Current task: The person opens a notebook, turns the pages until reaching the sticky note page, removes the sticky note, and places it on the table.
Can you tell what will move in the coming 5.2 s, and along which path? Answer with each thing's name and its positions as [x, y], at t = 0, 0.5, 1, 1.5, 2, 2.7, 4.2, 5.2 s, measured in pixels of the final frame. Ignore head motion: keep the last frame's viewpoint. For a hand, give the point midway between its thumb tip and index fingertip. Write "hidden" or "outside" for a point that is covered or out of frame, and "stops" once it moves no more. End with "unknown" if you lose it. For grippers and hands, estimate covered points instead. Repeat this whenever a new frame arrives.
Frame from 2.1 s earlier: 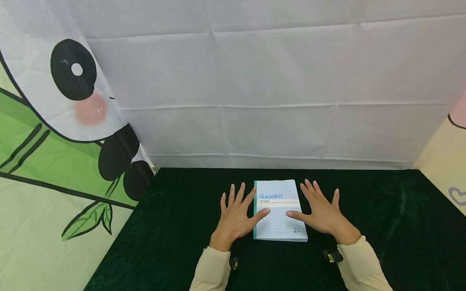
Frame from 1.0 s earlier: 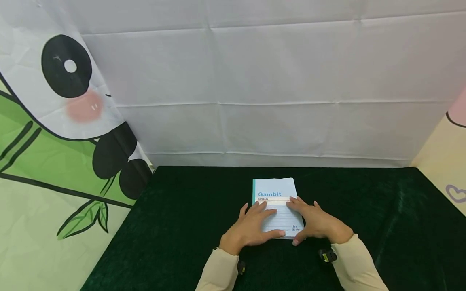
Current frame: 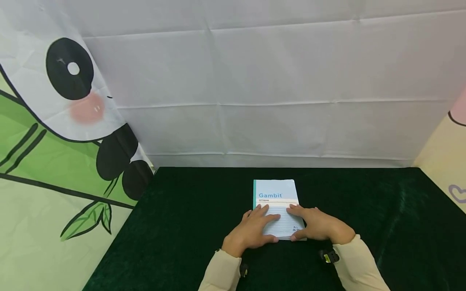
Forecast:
light blue Gambit notebook: [278, 209] [278, 209] [279, 209] [278, 209] [277, 209] [277, 207] [260, 202] [254, 203]
left hand: [271, 226] [275, 226] [276, 223] [275, 221] [275, 218] [268, 208] [229, 181] [213, 207]
right hand: [282, 223] [279, 222] [278, 215] [279, 212] [278, 209] [286, 215] [275, 217] [282, 218]

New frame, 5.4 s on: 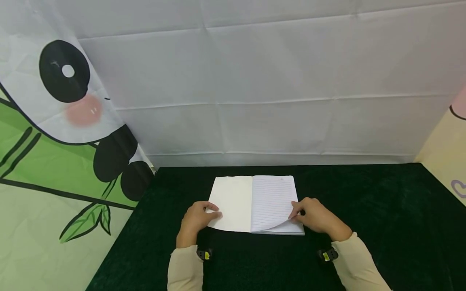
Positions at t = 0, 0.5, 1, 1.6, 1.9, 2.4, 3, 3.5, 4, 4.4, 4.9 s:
left hand: [211, 212] [230, 219] [263, 232] [262, 227] [261, 229] [256, 224] [251, 219] [248, 216] [231, 210] [211, 210] [205, 214]

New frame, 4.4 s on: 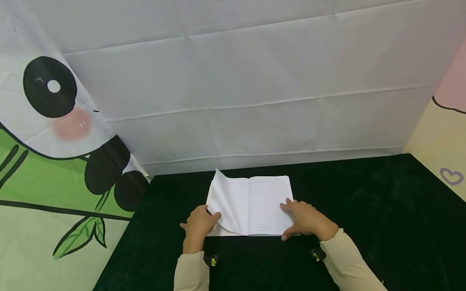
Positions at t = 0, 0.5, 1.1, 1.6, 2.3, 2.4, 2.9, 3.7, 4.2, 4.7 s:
left hand: [207, 214] [201, 219] [206, 221] [231, 225] [255, 232] [255, 232] [252, 228] [242, 221] [226, 212] [200, 213]
right hand: [274, 221] [274, 220] [277, 215] [278, 209] [277, 210] [276, 210] [276, 209] [273, 220] stops

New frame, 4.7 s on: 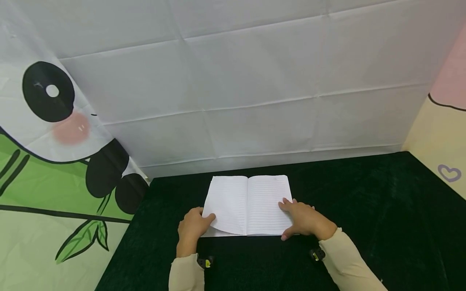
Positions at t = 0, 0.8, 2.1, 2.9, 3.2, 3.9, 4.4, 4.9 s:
left hand: [201, 213] [201, 219] [255, 234] [251, 231] [245, 229] [234, 220] [217, 215] [202, 220]
right hand: [274, 220] [278, 219] [278, 212] [276, 210] [279, 208] [276, 216] stops

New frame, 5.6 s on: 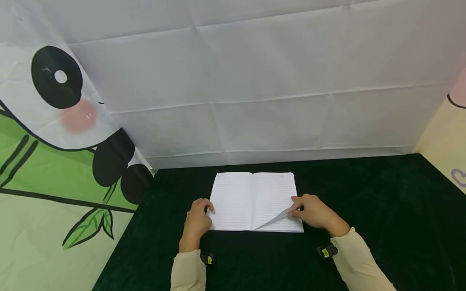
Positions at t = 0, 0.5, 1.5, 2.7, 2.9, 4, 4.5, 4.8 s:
left hand: [203, 215] [239, 215] [257, 224] [229, 211] [217, 206] [207, 213] [227, 219] [255, 223]
right hand: [283, 214] [283, 209] [283, 202] [279, 214] [279, 214] [275, 216] [279, 217] [280, 210]

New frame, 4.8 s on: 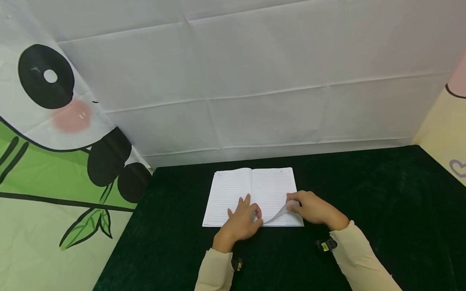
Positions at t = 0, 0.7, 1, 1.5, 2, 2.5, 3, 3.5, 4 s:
left hand: [253, 219] [254, 219] [251, 216] [246, 216] [235, 210] [212, 205] [205, 211] [204, 214] unknown
right hand: [279, 206] [281, 197] [284, 196] [277, 214] [276, 216] [277, 215] [279, 212] [281, 212] unknown

